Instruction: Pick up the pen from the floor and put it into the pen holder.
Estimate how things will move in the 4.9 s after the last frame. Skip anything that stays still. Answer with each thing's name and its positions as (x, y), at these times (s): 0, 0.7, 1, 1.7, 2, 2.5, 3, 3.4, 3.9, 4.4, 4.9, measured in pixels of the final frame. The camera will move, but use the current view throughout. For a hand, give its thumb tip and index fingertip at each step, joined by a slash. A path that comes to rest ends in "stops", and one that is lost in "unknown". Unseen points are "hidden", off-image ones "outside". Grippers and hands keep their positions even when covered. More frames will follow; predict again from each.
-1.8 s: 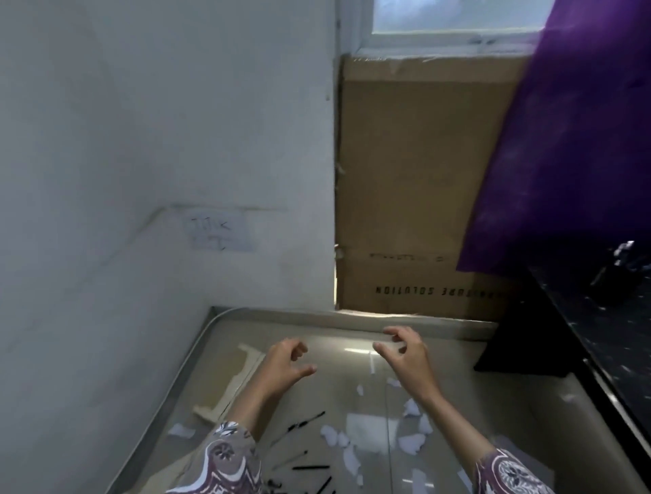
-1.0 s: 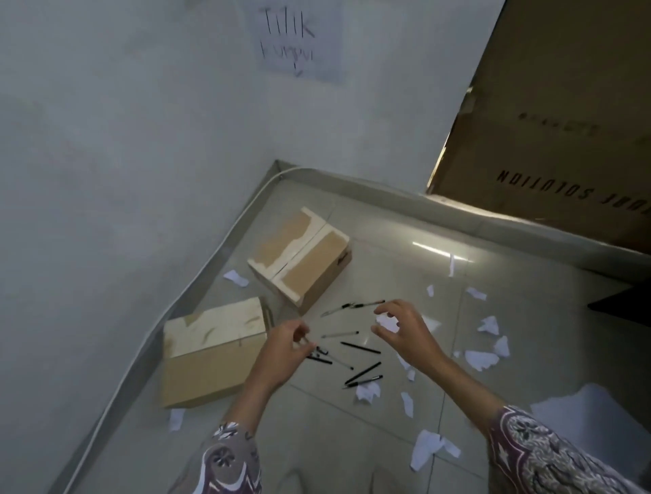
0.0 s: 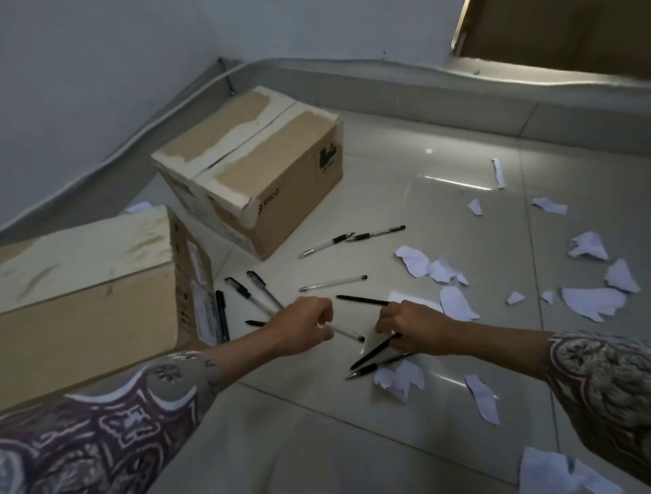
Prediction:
slim black pen: (375, 351) (372, 292) (364, 293) (366, 297) (336, 319) (271, 329) (244, 295) (218, 292) (228, 286) (305, 255) (360, 142)
slim black pen: (364, 300) (364, 300) (362, 298) (368, 298) (341, 318) (279, 325) (254, 291) (231, 288) (238, 283) (312, 255) (365, 153)
black pen with grip: (378, 366) (378, 366) (378, 366) (378, 366) (378, 366) (383, 359) (345, 317) (288, 322) (301, 323) (346, 250) (434, 159)
slim black pen: (273, 326) (273, 326) (273, 326) (273, 326) (273, 326) (273, 326) (273, 326) (273, 326) (291, 328) (335, 251) (434, 128)
left hand: (335, 327)/(330, 319) (350, 298)/(341, 281) (343, 300)/(335, 287) (360, 292)/(357, 302) (344, 304)/(343, 312) (281, 312)/(280, 319) (252, 280)/(255, 284) (227, 274)/(231, 278) (235, 269)/(238, 275) (314, 243)/(313, 247) (369, 139)/(370, 136)
right hand: (393, 333)/(383, 325) (391, 295)/(390, 296) (386, 291)/(381, 294) (367, 304)/(367, 307) (349, 329)/(345, 328) (393, 364)/(390, 360) (344, 326)/(343, 320) (283, 323)/(287, 322) (296, 324)/(301, 324) (338, 251)/(339, 254) (431, 144)/(429, 146)

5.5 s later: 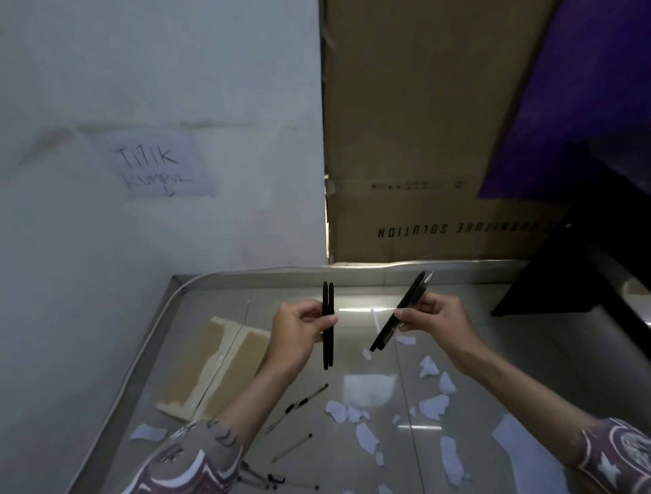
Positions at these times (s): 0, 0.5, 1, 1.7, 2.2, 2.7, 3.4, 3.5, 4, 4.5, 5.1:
slim black pen: (325, 325) (406, 185) outside outside outside hidden hidden hidden hidden hidden hidden
slim black pen: (331, 325) (420, 187) outside outside outside hidden hidden hidden hidden hidden hidden
black pen with grip: (406, 311) outside outside outside outside hidden hidden hidden hidden hidden hidden
slim black pen: (398, 312) outside hidden outside outside hidden hidden hidden hidden hidden hidden
left hand: (337, 319)/(339, 317) (431, 188)/(450, 160) outside outside outside outside outside outside (565, 143)/(534, 132) (299, 327)/(269, 313) (212, 487)/outside
right hand: (397, 316)/(396, 312) (614, 205)/(610, 204) outside outside outside outside outside outside (642, 136)/(635, 126) (403, 286)/(401, 264) (273, 439)/(271, 421)

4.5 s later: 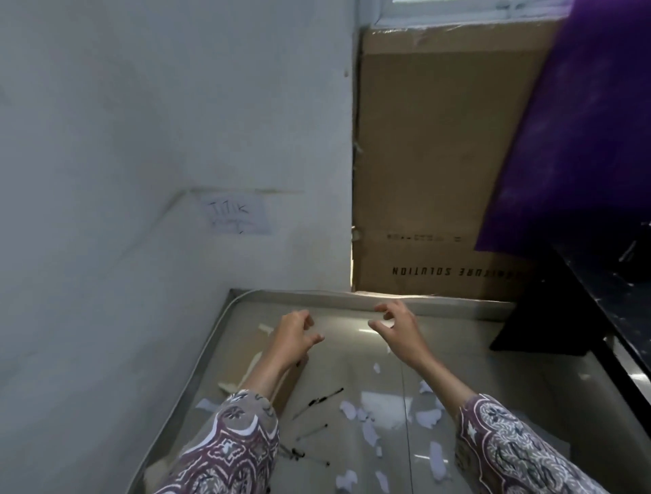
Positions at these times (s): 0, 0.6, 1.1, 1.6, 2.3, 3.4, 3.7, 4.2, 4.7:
clear pen with black grip: (308, 406) (308, 406) (308, 406) (308, 406) (304, 401) (289, 419) (275, 427) (271, 431) (270, 431)
black pen with grip: (330, 395) (330, 395) (330, 395) (330, 395) (326, 398) (292, 423) (277, 433) (272, 439) (271, 438)
clear pen with black cap: (310, 457) (310, 457) (310, 457) (310, 457) (310, 457) (310, 457) (310, 457) (308, 449) (308, 435)
left hand: (324, 334)/(312, 327) (269, 422)/(261, 425) (282, 437)/(277, 437) (294, 414)/(288, 413) (297, 405)/(300, 404) (292, 415)/(293, 421) (278, 421)/(280, 426) (273, 425)/(275, 431) (272, 425)/(274, 430)
right hand: (370, 321)/(372, 311) (304, 401)/(303, 392) (306, 412)/(304, 405) (323, 398)/(320, 390) (336, 403)/(334, 401) (294, 424)/(293, 424) (307, 459)/(309, 454) (310, 450)/(311, 449) (310, 430)/(310, 435)

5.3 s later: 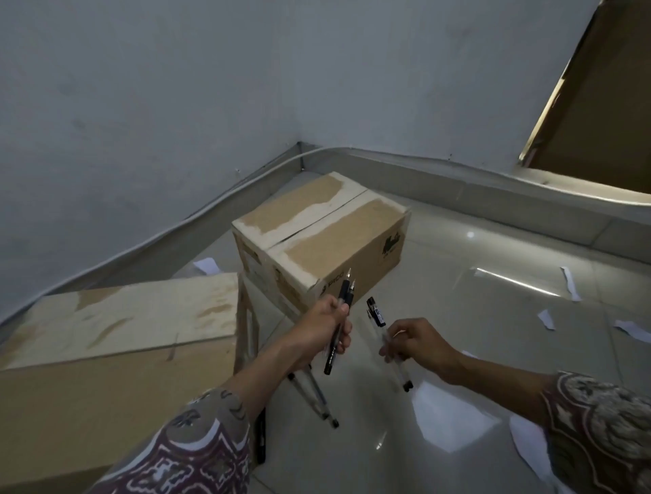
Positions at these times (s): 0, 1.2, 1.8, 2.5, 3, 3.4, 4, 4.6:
clear pen with black grip: (339, 311) outside hidden hidden hidden hidden hidden hidden
black pen with grip: (339, 328) outside hidden hidden hidden hidden hidden hidden
clear uncapped pen: (392, 352) outside hidden hidden hidden hidden hidden hidden

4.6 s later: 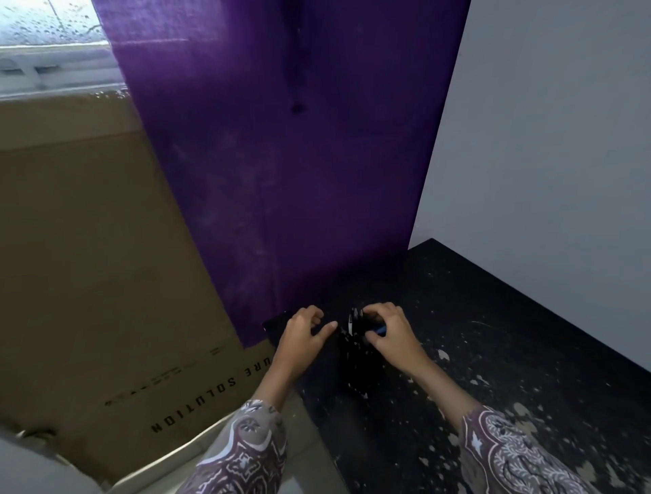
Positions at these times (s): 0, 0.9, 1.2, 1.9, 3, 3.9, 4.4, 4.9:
left hand: (334, 319)/(324, 314) outside outside unknown
right hand: (366, 331)/(360, 309) outside outside outside outside outside outside outside

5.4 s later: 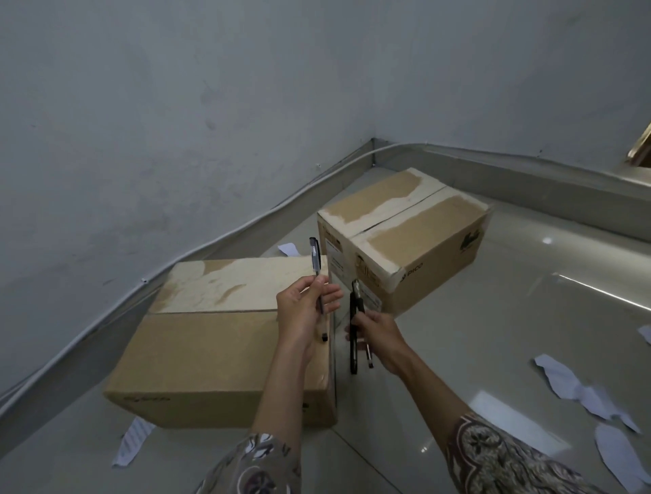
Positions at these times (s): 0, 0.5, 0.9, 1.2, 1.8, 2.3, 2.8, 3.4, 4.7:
clear pen with black cap: (319, 289) (346, 252) (417, 150) outside hidden hidden hidden hidden hidden
clear pen with black grip and cap: (364, 325) (375, 242) (452, 160) outside hidden hidden hidden hidden hidden
thick black marker pen: (353, 333) (369, 241) (451, 138) outside hidden hidden hidden hidden hidden
left hand: (324, 276)/(332, 277) (350, 241)/(359, 240) (422, 140)/(433, 135) outside unknown
right hand: (352, 317)/(348, 324) (366, 237)/(359, 241) (446, 143)/(435, 144) outside unknown

